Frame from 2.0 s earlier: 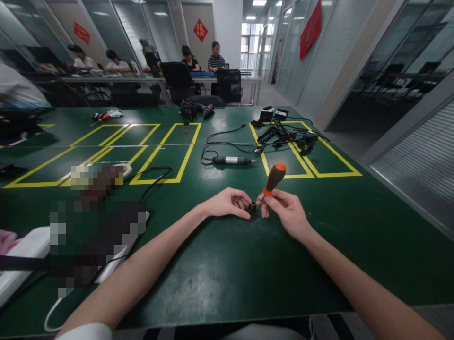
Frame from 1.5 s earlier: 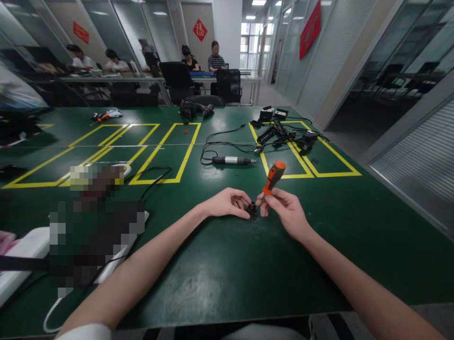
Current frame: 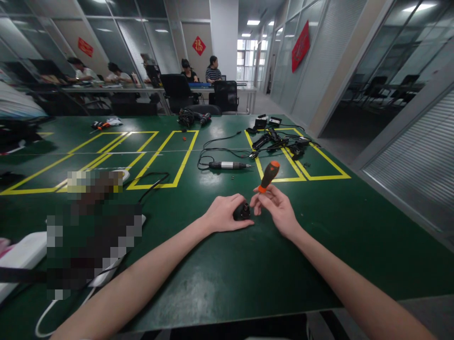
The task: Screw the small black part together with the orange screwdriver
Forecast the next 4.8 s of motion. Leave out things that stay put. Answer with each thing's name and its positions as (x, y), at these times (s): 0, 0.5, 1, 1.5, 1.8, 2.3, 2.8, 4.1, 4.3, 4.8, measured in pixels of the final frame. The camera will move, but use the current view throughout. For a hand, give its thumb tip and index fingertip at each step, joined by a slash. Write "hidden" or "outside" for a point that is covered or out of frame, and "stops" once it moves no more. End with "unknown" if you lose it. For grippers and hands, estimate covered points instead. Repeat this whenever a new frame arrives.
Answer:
orange and black screwdriver: (266, 180) (261, 182) (260, 186) (260, 187) (263, 187) (263, 190) (262, 191) (266, 186) (264, 180) (261, 185)
left hand: (254, 225)/(244, 209) (254, 224)/(248, 203) (254, 222)/(239, 214) (254, 223)/(238, 219) stops
right hand: (257, 196)/(257, 195) (253, 199)/(256, 195) (251, 202)/(255, 201) (252, 201)/(254, 203) (253, 200)/(255, 199) (251, 204)/(255, 203) (249, 205)/(253, 205) (252, 201)/(254, 198) stops

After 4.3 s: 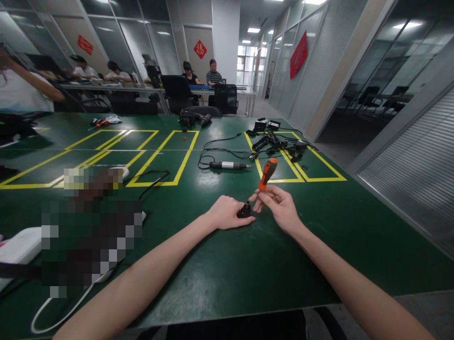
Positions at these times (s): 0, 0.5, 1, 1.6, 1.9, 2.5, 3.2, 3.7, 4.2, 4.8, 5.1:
right hand: (258, 195)/(255, 194) (256, 197)/(256, 196) (258, 194)/(255, 197) (254, 200)/(256, 196) (255, 197)/(252, 199) (254, 199)/(253, 195) (253, 198)/(255, 200) stops

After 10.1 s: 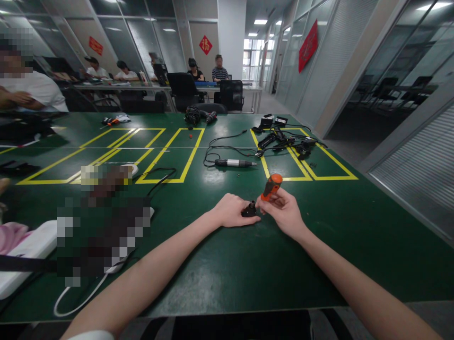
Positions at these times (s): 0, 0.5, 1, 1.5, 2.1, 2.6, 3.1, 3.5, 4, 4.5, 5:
orange and black screwdriver: (268, 191) (270, 187) (272, 186) (268, 186) (268, 182) (268, 184) (268, 184) (275, 189) (271, 183) (273, 184) (273, 181)

